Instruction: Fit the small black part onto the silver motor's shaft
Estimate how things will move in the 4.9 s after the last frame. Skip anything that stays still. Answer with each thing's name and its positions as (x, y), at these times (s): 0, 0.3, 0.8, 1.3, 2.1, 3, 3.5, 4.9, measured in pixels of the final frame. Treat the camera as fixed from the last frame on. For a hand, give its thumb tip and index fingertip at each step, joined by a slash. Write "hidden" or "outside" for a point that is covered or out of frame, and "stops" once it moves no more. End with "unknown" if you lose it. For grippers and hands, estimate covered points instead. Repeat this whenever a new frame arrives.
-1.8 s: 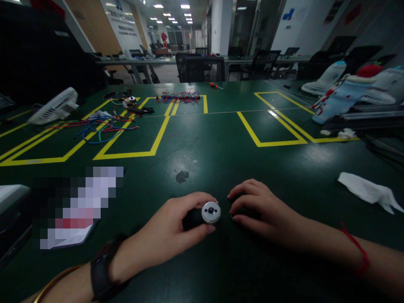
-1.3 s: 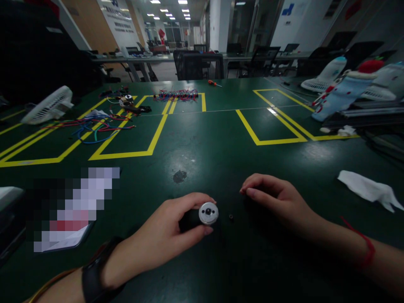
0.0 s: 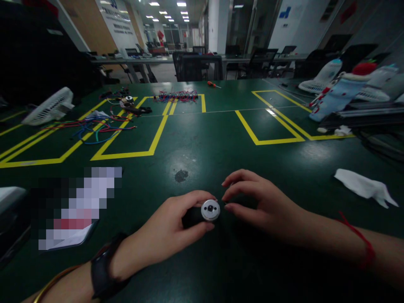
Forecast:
small black ring part: (223, 205) (209, 208) stops
right hand: (229, 209)/(224, 204) (212, 214)/(207, 209) (246, 185)/(245, 190) (247, 190)/(247, 196) (235, 207)/(229, 201) (241, 216)/(235, 213) (246, 207)/(238, 203) (245, 213)/(237, 203)

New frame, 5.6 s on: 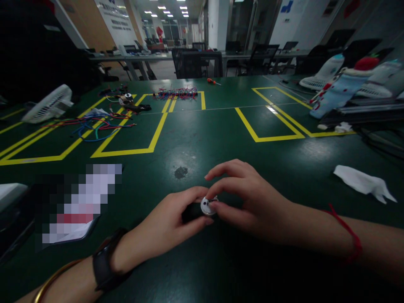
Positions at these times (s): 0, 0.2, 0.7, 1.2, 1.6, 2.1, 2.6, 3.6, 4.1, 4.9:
small black ring part: (209, 201) (211, 203) (209, 203) (209, 203) (209, 203) (209, 203) (209, 203) (233, 208) stops
right hand: (213, 206)/(208, 202) (218, 209)/(214, 205) (248, 184)/(246, 187) (246, 189)/(244, 192) (246, 189)/(244, 193) (247, 188)/(244, 191) (225, 208)/(215, 201) (241, 214)/(232, 206) (248, 186)/(246, 188) (241, 217)/(232, 204)

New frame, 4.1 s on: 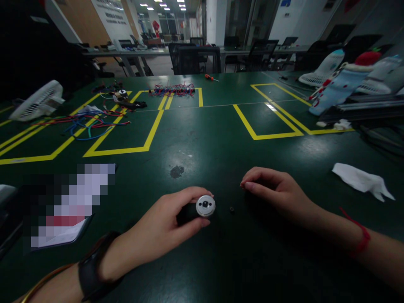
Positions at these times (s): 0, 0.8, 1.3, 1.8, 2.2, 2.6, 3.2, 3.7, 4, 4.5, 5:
small black ring part: (232, 209) (232, 209) (211, 198) (206, 204) (206, 204) (206, 204) (206, 204) (206, 204) (206, 204) (214, 194) (230, 209)
right hand: (246, 186)/(244, 187) (239, 217)/(229, 204) (218, 202)/(211, 198) (228, 202)/(224, 202) (247, 188)/(248, 195) (249, 190)/(250, 196) (249, 190)/(250, 195) (245, 193)/(244, 197) (232, 211)/(225, 206) (220, 196)/(217, 194) (237, 214)/(232, 210)

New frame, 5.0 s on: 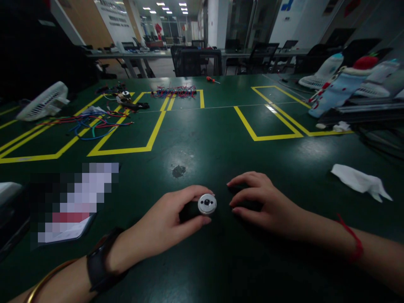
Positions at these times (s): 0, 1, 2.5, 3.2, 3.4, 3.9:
small black ring part: (231, 208) (208, 202) stops
right hand: (238, 213)/(233, 209) (249, 181)/(248, 186) (224, 204)/(221, 204) (251, 177)/(251, 182) (251, 178)/(251, 183) (242, 197)/(234, 189)

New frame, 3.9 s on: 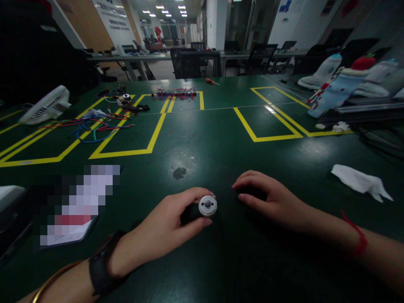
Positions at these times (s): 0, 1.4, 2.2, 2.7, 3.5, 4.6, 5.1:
right hand: (242, 198)/(234, 190) (244, 203)/(236, 196) (254, 176)/(252, 177) (244, 213)/(237, 206) (216, 208)/(213, 204) (250, 177)/(249, 180) (236, 196)/(232, 196)

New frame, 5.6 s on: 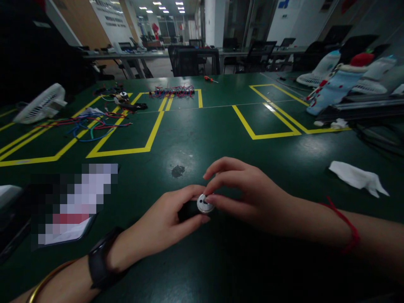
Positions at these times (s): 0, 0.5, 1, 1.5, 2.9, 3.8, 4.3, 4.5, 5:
small black ring part: (205, 198) (231, 207) (232, 205) (232, 205) (206, 197) (207, 201) stops
right hand: (211, 200)/(207, 200) (237, 211)/(231, 207) (254, 173)/(252, 174) (254, 173)/(254, 173) (210, 203)/(208, 198) (249, 177)/(247, 180) (251, 175)/(250, 175) (251, 176)/(249, 177) (218, 199)/(213, 195)

